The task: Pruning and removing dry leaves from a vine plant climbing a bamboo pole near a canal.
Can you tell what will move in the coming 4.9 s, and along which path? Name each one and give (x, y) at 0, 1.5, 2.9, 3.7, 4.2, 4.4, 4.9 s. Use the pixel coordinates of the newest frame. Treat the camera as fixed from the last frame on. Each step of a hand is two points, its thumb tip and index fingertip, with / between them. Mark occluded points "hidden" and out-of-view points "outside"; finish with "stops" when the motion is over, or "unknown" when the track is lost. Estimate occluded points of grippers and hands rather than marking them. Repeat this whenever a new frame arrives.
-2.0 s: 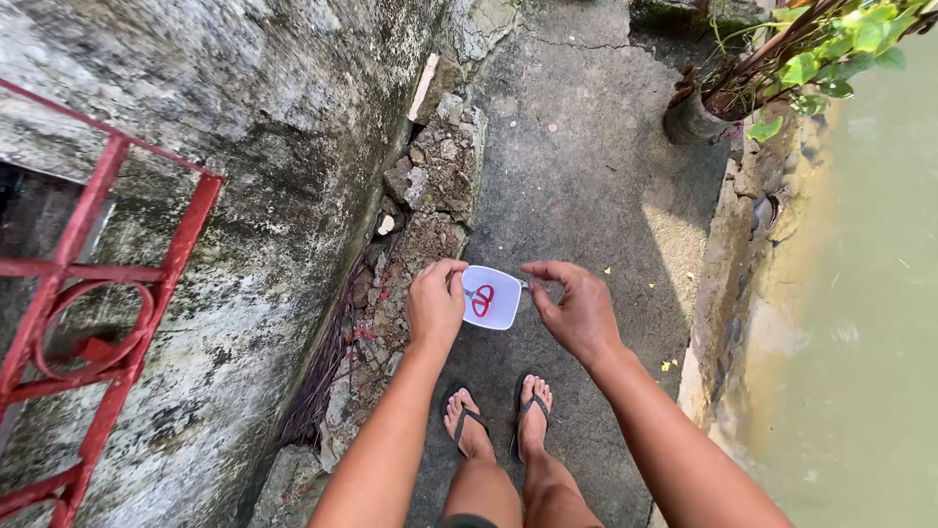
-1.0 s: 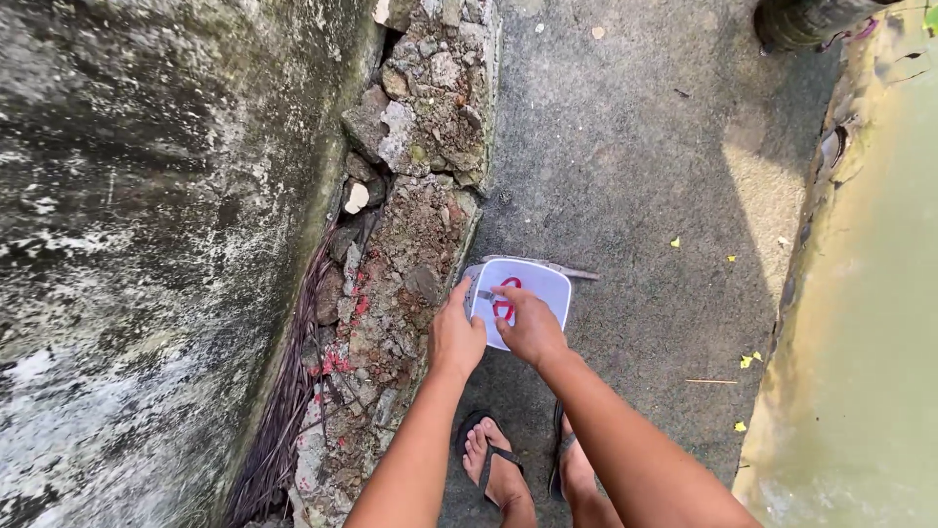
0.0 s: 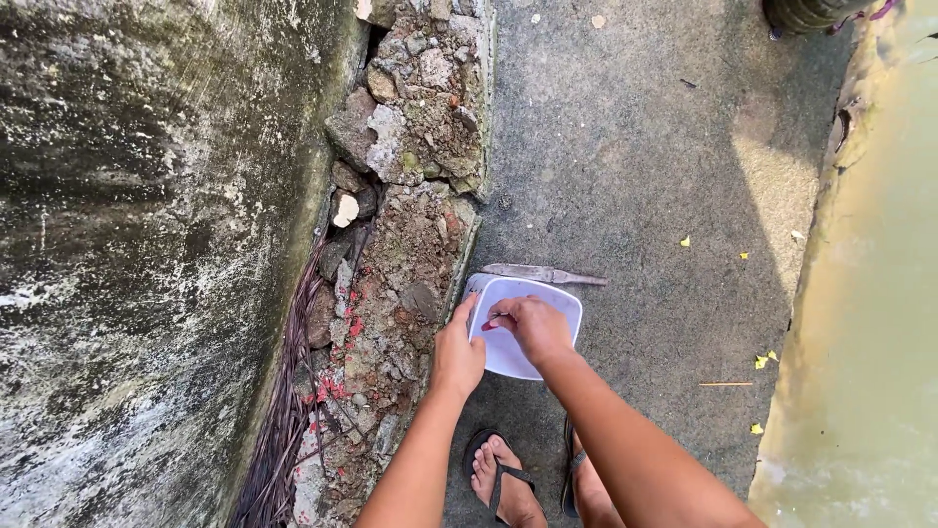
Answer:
white square plastic container: (526, 329) (563, 183) (645, 108) outside outside outside outside
red-handled scissors: (495, 321) (602, 286) (639, 287) (667, 148) (686, 88) (712, 67) outside
metal knife with a dark handle: (545, 274) (552, 273) (624, 239) (663, 114) (683, 59) (703, 43) outside
left hand: (475, 338)/(471, 294) (516, 220)/(506, 187) (581, 153)/(565, 118) outside outside outside outside
right hand: (495, 324)/(492, 319) (568, 279)/(567, 260) (612, 250)/(620, 253) (652, 111)/(657, 120) (670, 56)/(684, 64) (693, 36)/(702, 47) outside

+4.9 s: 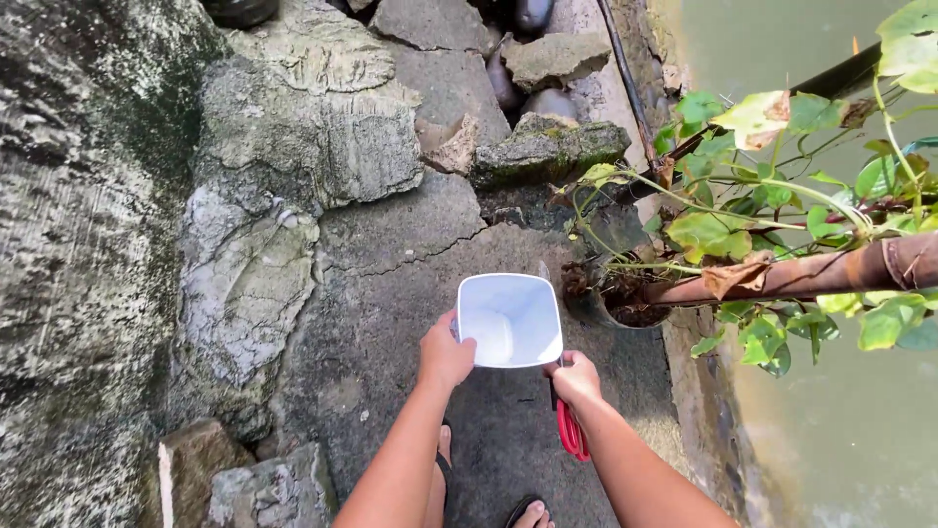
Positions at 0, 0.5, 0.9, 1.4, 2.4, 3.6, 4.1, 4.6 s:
white square plastic container: (509, 320) (495, 270) (493, 261) (497, 269) (504, 271) (511, 276) stops
red-handled scissors: (567, 414) (537, 365) (531, 350) (535, 350) (543, 342) (563, 333) (568, 315) (567, 301)
metal knife with a dark handle: (553, 384) (522, 327) (515, 317) stops
left hand: (469, 340)/(453, 312) (463, 294)/(451, 272) (466, 282)/(455, 261) (468, 285)/(461, 260) (493, 244)/(502, 240) (549, 264)/(543, 256) (553, 276)/(553, 275) (541, 268)/(541, 270)
right hand: (544, 363)/(555, 360) (521, 319)/(527, 321) (521, 310)/(528, 304) (525, 307)/(534, 309) (539, 302)/(542, 303) (551, 292)/(550, 307) (546, 290)/(552, 291) (575, 318)/(574, 292)

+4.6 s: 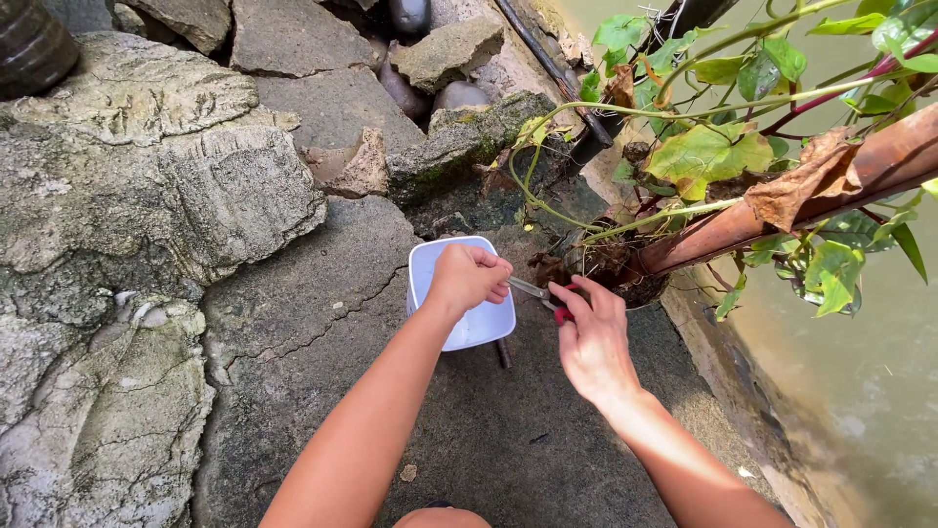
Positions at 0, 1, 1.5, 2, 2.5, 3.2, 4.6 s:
red-handled scissors: (553, 302) (575, 325) (603, 327) (591, 306) (580, 288) (584, 289) (574, 287)
left hand: (505, 270)/(507, 272) (545, 243)/(542, 247) (554, 249)/(561, 233) (551, 240)/(548, 236) (549, 239)/(547, 242) (553, 241)/(550, 243) (533, 231)/(532, 233)
right hand: (570, 322)/(557, 286) (550, 345)/(571, 316) (588, 325)/(571, 321) (582, 297)/(560, 300) (569, 274)/(548, 284) (568, 276)/(552, 288) (553, 283)/(543, 285)

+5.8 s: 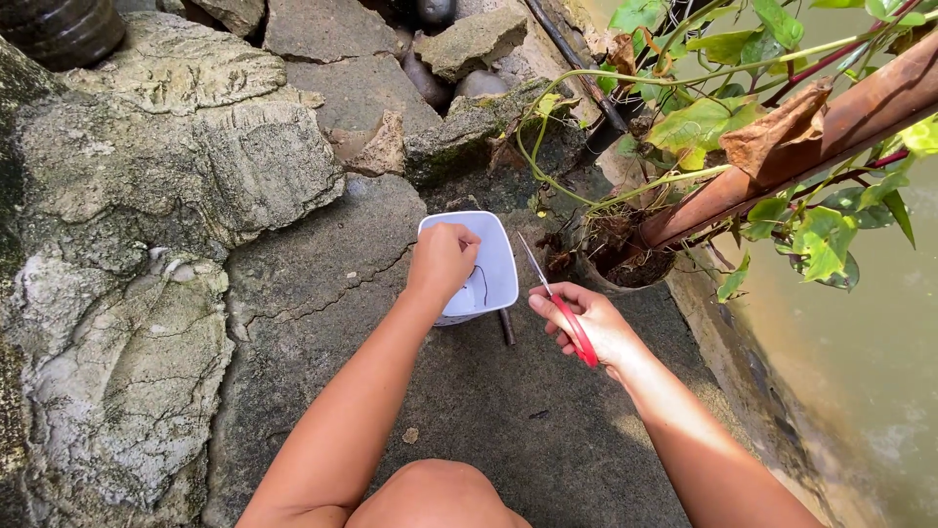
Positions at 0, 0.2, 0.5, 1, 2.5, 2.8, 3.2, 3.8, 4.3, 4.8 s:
red-handled scissors: (557, 302) (554, 299) (559, 290) (573, 293) (682, 329) (689, 330) (707, 317) (712, 301) (693, 273) (683, 270)
left hand: (472, 249)/(475, 241) (499, 246)/(500, 241) (524, 239)/(533, 233) (553, 228)/(559, 229) (671, 209)/(673, 193) (673, 212)/(666, 209) (662, 221)/(647, 224) (657, 216)/(644, 220) (655, 223)/(648, 215) (660, 209)/(644, 212)
right hand: (534, 298)/(533, 298) (535, 291)/(531, 299) (543, 276)/(531, 282) (549, 283)/(548, 292) (660, 321)/(646, 328) (665, 326)/(651, 328) (682, 317)/(669, 306) (700, 292)/(664, 290) (686, 272)/(646, 262) (674, 267)/(638, 252)

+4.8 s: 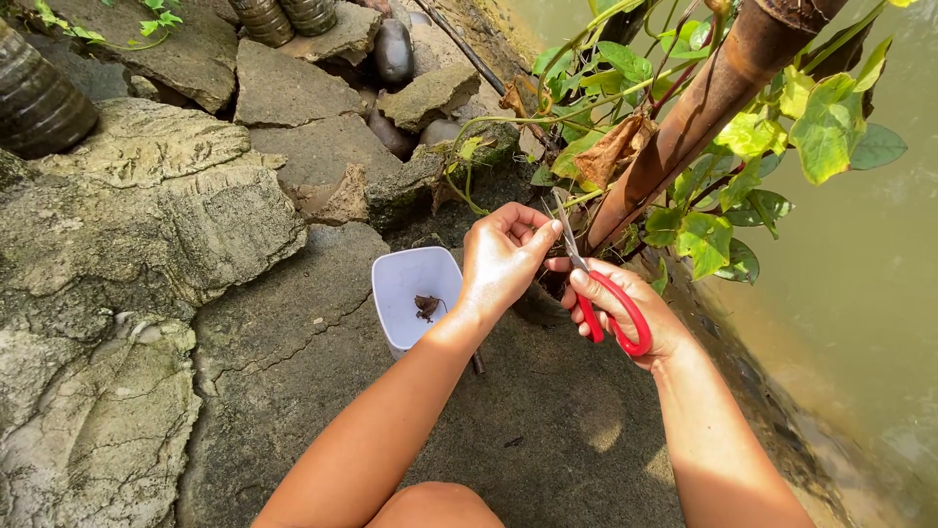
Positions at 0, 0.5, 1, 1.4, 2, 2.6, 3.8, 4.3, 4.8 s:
red-handled scissors: (589, 277) (583, 292) (586, 267) (584, 267) (587, 272) (586, 270) (587, 296) (568, 323) (569, 325)
left hand: (556, 225)/(547, 229) (547, 221)/(544, 220) (553, 229)/(546, 224) (555, 226)/(552, 226) (558, 225)/(557, 226) (556, 227)/(554, 228) (457, 171)/(462, 172) (438, 254)/(435, 257) (435, 272)/(440, 272)
right hand: (577, 275)/(553, 266) (578, 284)/(543, 283) (587, 256)/(551, 256) (581, 259)/(551, 259) (570, 265)/(556, 269) (568, 261)/(559, 269) (563, 299)/(554, 284) (546, 326)/(550, 327) (545, 329)/(550, 327)

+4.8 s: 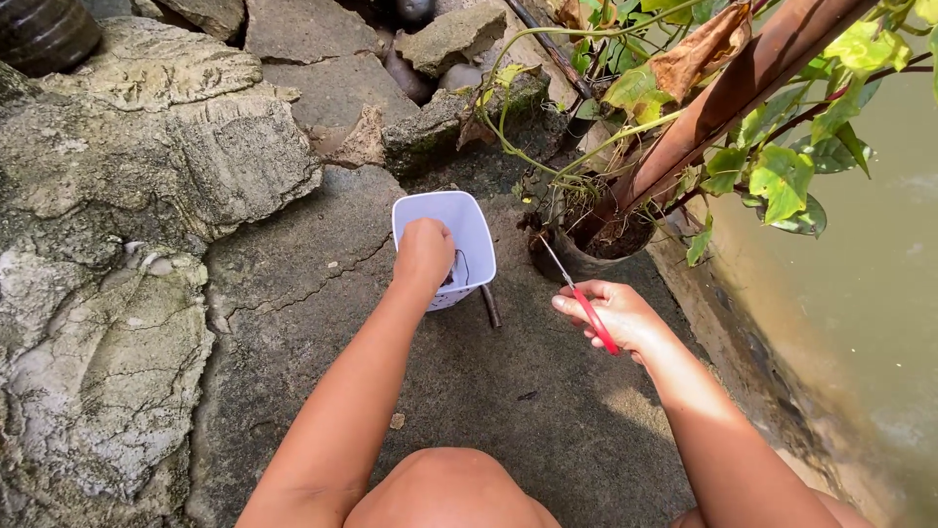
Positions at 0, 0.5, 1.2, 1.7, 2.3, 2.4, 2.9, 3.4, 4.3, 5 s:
red-handled scissors: (580, 298) (594, 294) (601, 294) (604, 290) (606, 288) (607, 290) (611, 287) (610, 277) (605, 270) (590, 275)
small withered leaf scrap: hidden hidden hidden hidden (545, 225) (549, 225) (548, 226) (552, 224) (557, 221) (497, 212)
left hand: (443, 237)/(447, 237) (528, 223)/(528, 218) (561, 228)/(556, 223) (551, 226)/(550, 225) (571, 229)/(565, 220) (573, 231)/(568, 220) (569, 228)/(565, 227) (572, 226)/(568, 225) (571, 226)/(567, 223) (522, 211)/(517, 214)
right hand: (555, 301)/(560, 299) (573, 288)/(577, 294) (581, 288)/(582, 296) (585, 281)/(582, 289) (586, 277)/(580, 291) (588, 279)/(583, 291) (593, 276)/(589, 283) (592, 269)/(590, 276) (582, 260)/(586, 269) (565, 274)/(574, 273)

